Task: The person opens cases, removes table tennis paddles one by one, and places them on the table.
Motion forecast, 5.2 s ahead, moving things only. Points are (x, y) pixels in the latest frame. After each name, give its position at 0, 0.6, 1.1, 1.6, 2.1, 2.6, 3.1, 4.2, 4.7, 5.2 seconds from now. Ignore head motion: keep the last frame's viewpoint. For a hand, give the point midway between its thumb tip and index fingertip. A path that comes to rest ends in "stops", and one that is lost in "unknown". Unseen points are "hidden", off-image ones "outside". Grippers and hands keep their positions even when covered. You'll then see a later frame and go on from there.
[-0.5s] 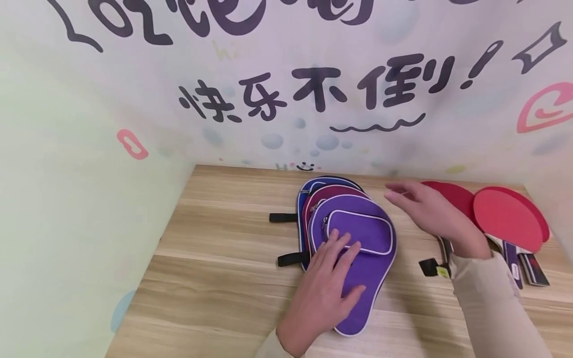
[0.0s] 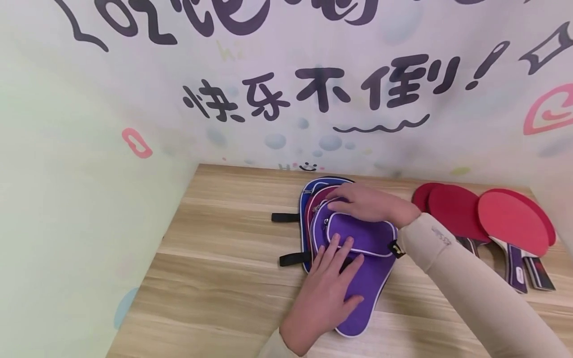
right hand: (327, 203) (307, 221) (311, 210) (325, 200) (337, 199) (345, 196) (353, 197) (340, 200) (340, 200) (342, 196)

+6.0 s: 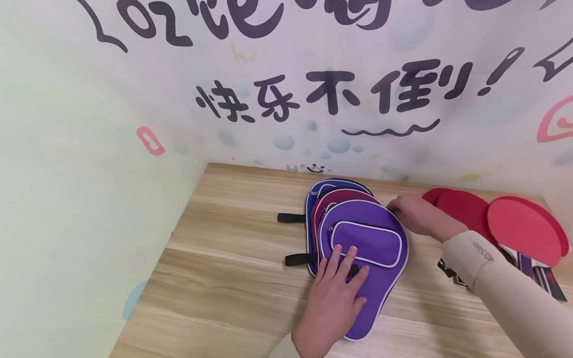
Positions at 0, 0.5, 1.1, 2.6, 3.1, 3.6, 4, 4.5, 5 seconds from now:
purple paddle case: (362, 259) (362, 259) (363, 259) (364, 259) (363, 259) (363, 260) (364, 256) (337, 262) (329, 259)
left hand: (366, 284) (365, 283) (366, 282) (368, 282) (380, 295) (374, 293) (361, 288) (303, 281) (281, 280)
right hand: (386, 215) (409, 245) (392, 294) (356, 342) (386, 298) (382, 302) (383, 297) stops

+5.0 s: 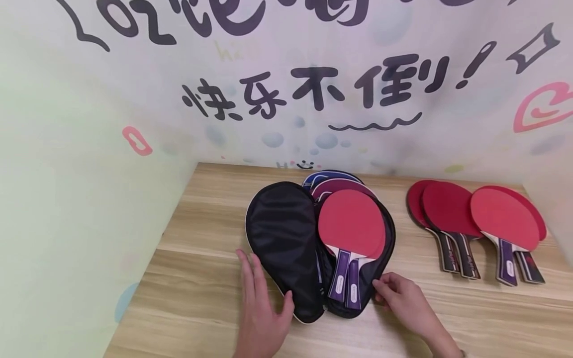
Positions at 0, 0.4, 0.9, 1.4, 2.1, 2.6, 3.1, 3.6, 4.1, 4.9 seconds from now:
red paddle with purple handle: (348, 234) (348, 234) (347, 234) (348, 233) (351, 235) (364, 238) (439, 220) (495, 229) (477, 230) (476, 228)
left hand: (272, 275) (285, 275) (306, 279) (316, 282) (313, 282) stops
right hand: (373, 285) (375, 281) (341, 278) (337, 278) (347, 279) (377, 283) (450, 269) (499, 266) (484, 265) (425, 261)

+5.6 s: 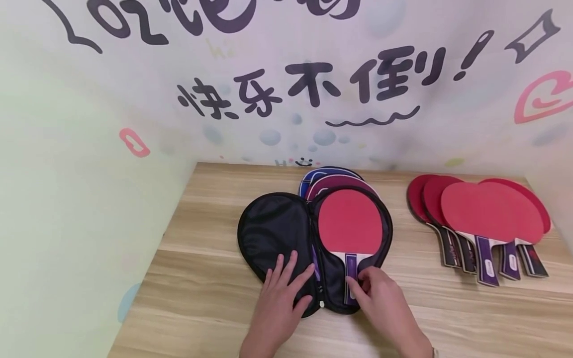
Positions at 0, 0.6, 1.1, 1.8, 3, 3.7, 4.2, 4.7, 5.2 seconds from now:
purple paddle case: hidden hidden hidden (316, 249) (316, 249) (315, 249) (315, 248) (327, 246) (344, 245)
red paddle with purple handle: (350, 234) (351, 233) (354, 230) (429, 206) (509, 221) stops
right hand: (350, 281) (355, 281) (366, 280) (428, 262) (508, 251) (428, 224) (388, 225) (388, 229) (395, 225)

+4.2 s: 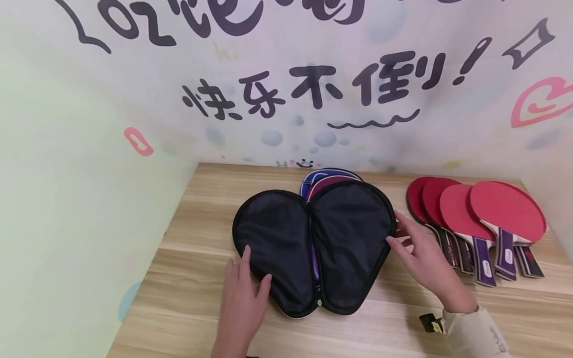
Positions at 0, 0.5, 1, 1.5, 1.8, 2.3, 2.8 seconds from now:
purple paddle case: (316, 248) (328, 245) (345, 245) (351, 248) stops
left hand: (257, 260) (289, 264) (332, 284) (349, 289) (353, 295) (355, 302) unknown

